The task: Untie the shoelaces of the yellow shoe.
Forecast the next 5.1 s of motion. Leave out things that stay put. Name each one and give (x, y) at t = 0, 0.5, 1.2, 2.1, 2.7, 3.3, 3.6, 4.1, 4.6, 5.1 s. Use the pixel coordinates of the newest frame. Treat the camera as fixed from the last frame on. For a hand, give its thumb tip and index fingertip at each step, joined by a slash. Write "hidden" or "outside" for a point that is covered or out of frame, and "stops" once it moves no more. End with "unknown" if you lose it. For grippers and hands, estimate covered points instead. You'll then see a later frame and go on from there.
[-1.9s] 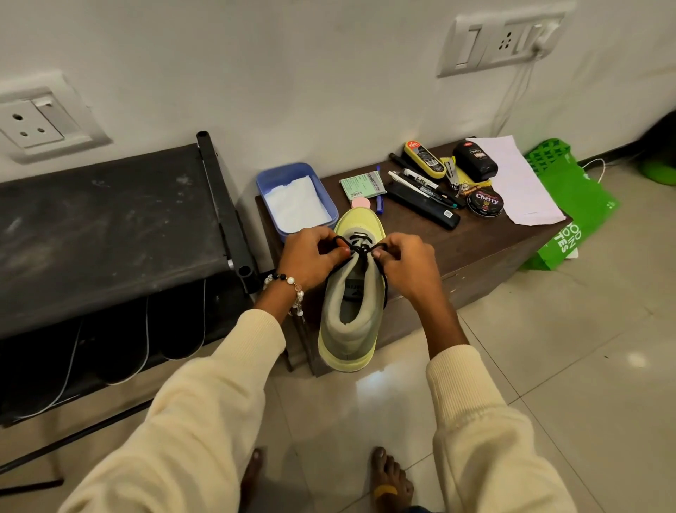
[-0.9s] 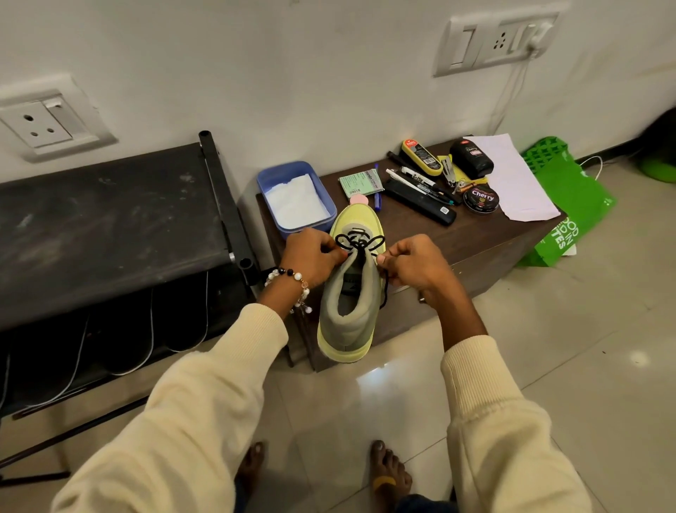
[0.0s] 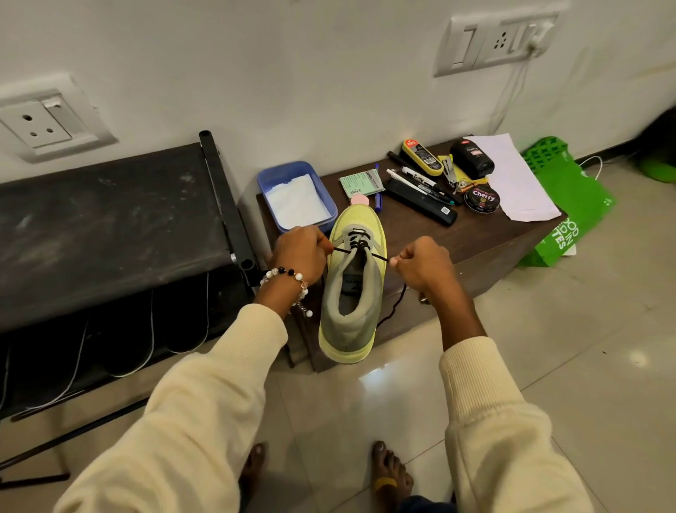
yellow and grey sneaker with black laces: (353, 282) (352, 283) (350, 282) (360, 279) (365, 308) (373, 325) (374, 321) (373, 309) (367, 293) (363, 286)
left hand: (325, 243)/(330, 247) (338, 247)/(339, 248) (352, 229)/(355, 220) (339, 231)/(318, 248) (347, 74)/(381, 36) outside outside outside outside (315, 125)/(316, 115)
right hand: (390, 258)/(395, 269) (376, 252)/(381, 264) (389, 219)/(384, 215) (370, 264)/(382, 268) (469, 96)/(444, 82) outside outside outside (405, 130)/(396, 126) (404, 113)/(398, 126)

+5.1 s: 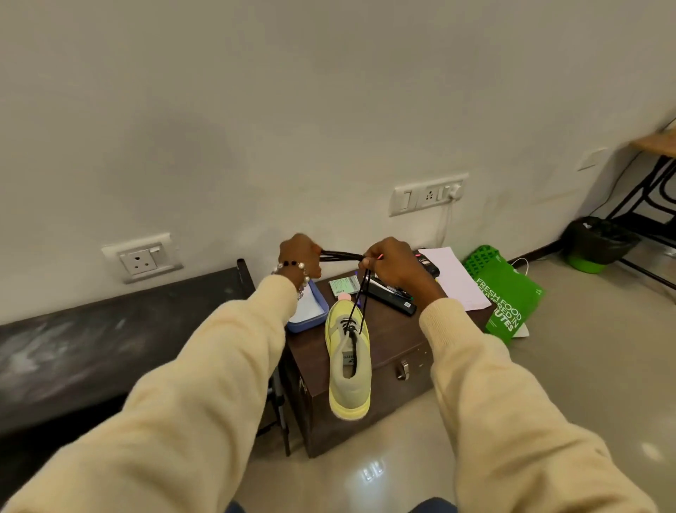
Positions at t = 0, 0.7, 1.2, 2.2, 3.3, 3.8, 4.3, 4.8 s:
yellow and grey sneaker with black laces: (349, 358) (350, 357) (348, 359) (349, 356) (349, 352) (348, 352) (349, 356) (297, 383)
left hand: (317, 263)/(318, 257) (350, 295)/(355, 293) (337, 301)/(339, 296) (346, 343)/(340, 339) (344, 349)/(325, 341) (343, 354)/(331, 354) (342, 359)/(330, 357) (296, 408)/(279, 410)
right hand: (364, 261)/(362, 265) (388, 297)/(381, 298) (352, 320)/(346, 324) (358, 352)/(354, 348) (348, 346)/(346, 341) (352, 336)/(368, 330) (349, 356)/(365, 347) (305, 399)/(321, 371)

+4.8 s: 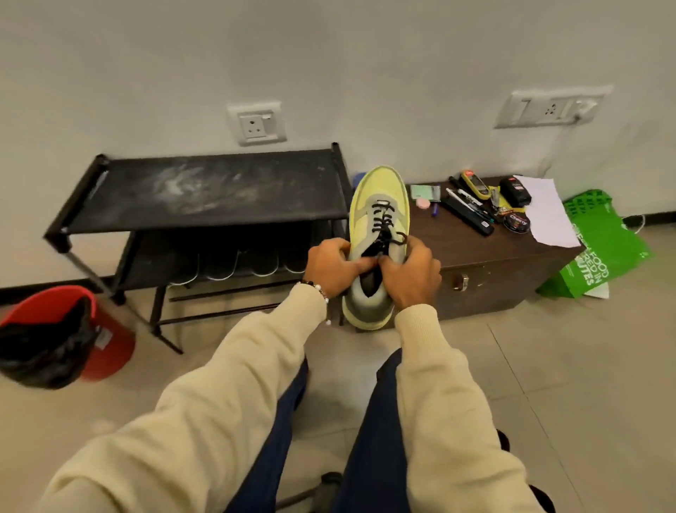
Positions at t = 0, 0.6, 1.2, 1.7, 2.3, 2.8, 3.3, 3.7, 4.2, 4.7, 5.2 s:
yellow and grey sneaker with black laces: (375, 246) (83, 357) (97, 474) (116, 481) (152, 493) (152, 493) (152, 493) hidden hidden hidden hidden
yellow and grey sneaker with black laces: hidden outside outside outside outside outside outside (195, 197) (417, 216) (424, 241) (420, 238)
left hand: (375, 258)/(359, 258) (57, 378)/(59, 387) (89, 484)/(81, 492) outside/(113, 508) outside outside outside (181, 202)/(182, 212) (401, 214)/(390, 223) (412, 239)/(408, 238) (401, 218)/(399, 221)
right hand: (384, 252)/(400, 238) (62, 380)/(97, 349) (98, 489)/(114, 465) (133, 491)/(130, 473) outside outside/(9, 478) (20, 327)/(39, 297) (213, 216)/(246, 205) (418, 234)/(428, 241) (427, 254)/(430, 263) (439, 234)/(440, 250)

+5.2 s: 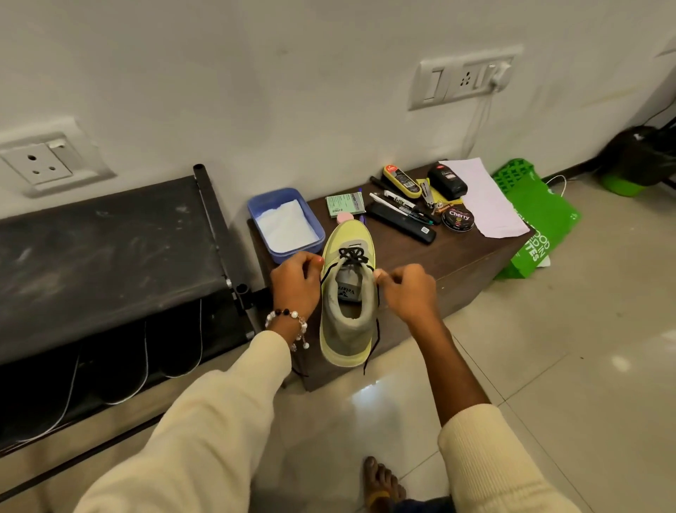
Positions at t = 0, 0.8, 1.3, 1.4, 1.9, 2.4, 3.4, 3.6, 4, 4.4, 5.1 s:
left hand: (317, 257)/(318, 260) (337, 247)/(339, 248) (340, 250)/(339, 247) (339, 247)/(336, 248) (338, 245)/(335, 248) (341, 256)/(349, 251) (334, 249)/(337, 248) (339, 255)/(339, 250) (338, 251)/(335, 249) (330, 245)/(327, 256) (307, 256)/(303, 267)
right hand: (375, 270)/(382, 290) (364, 262)/(360, 255) (365, 265)/(360, 258) (366, 258)/(363, 258) (368, 258)/(365, 258) (367, 268)/(359, 257) (374, 260)/(371, 257) (365, 263)/(364, 262) (363, 264)/(363, 263) (369, 265)/(369, 267) (390, 273)/(390, 285)

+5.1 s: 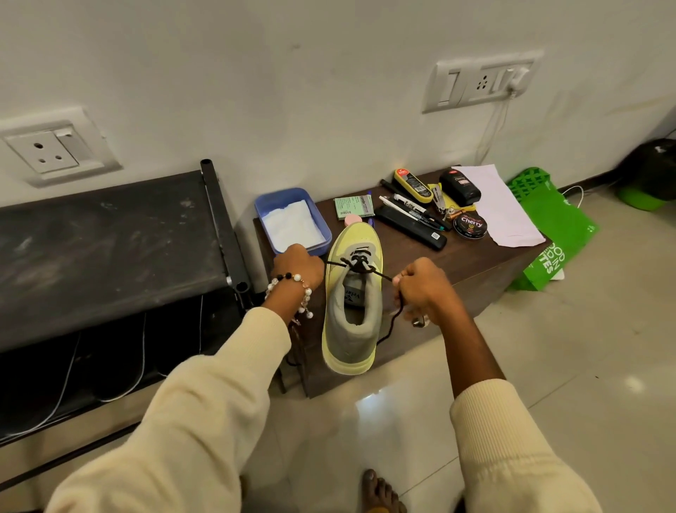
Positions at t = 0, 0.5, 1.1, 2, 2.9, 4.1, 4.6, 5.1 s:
yellow and grey sneaker with black laces: (354, 296) (353, 296) (353, 297) (354, 297) (357, 326) (364, 344) (363, 324) (361, 315)
left hand: (312, 257)/(307, 268) (335, 260)/(330, 264) (342, 261)/(338, 261) (336, 254)/(337, 259) (345, 130)/(373, 83) outside outside outside
right hand: (398, 279)/(397, 291) (377, 272)/(384, 281) (371, 267)/(378, 277) (373, 266)/(382, 277) (469, 103)/(431, 77) outside (516, 66)/(526, 51) (381, 106)/(368, 104)

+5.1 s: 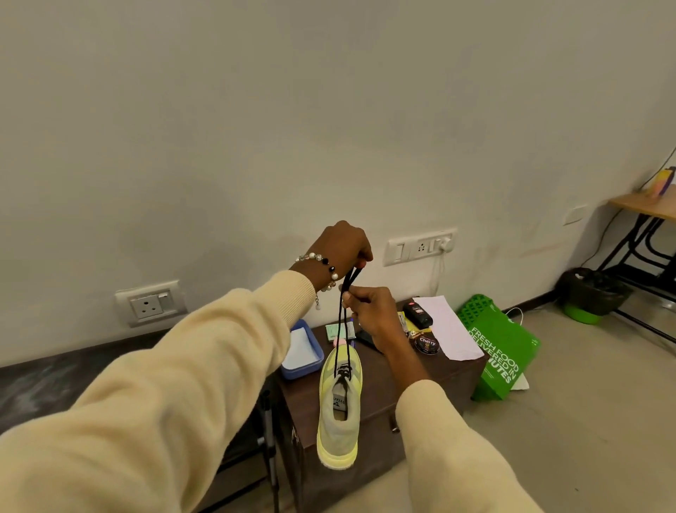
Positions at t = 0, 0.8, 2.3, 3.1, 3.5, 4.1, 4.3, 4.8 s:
left hand: (361, 254)/(370, 248) (353, 321)/(354, 319) (348, 365)/(341, 370) (345, 394)/(344, 388) (343, 394)/(341, 389) (337, 387)/(327, 372) (335, 382)/(326, 367) (333, 392)/(318, 388)
right hand: (346, 294)/(341, 291) (376, 292)/(374, 300) (341, 346)/(340, 346) (356, 404)/(350, 399) (350, 385)/(357, 380) (349, 394)/(353, 384) (345, 390)/(358, 382) (346, 391)/(364, 391)

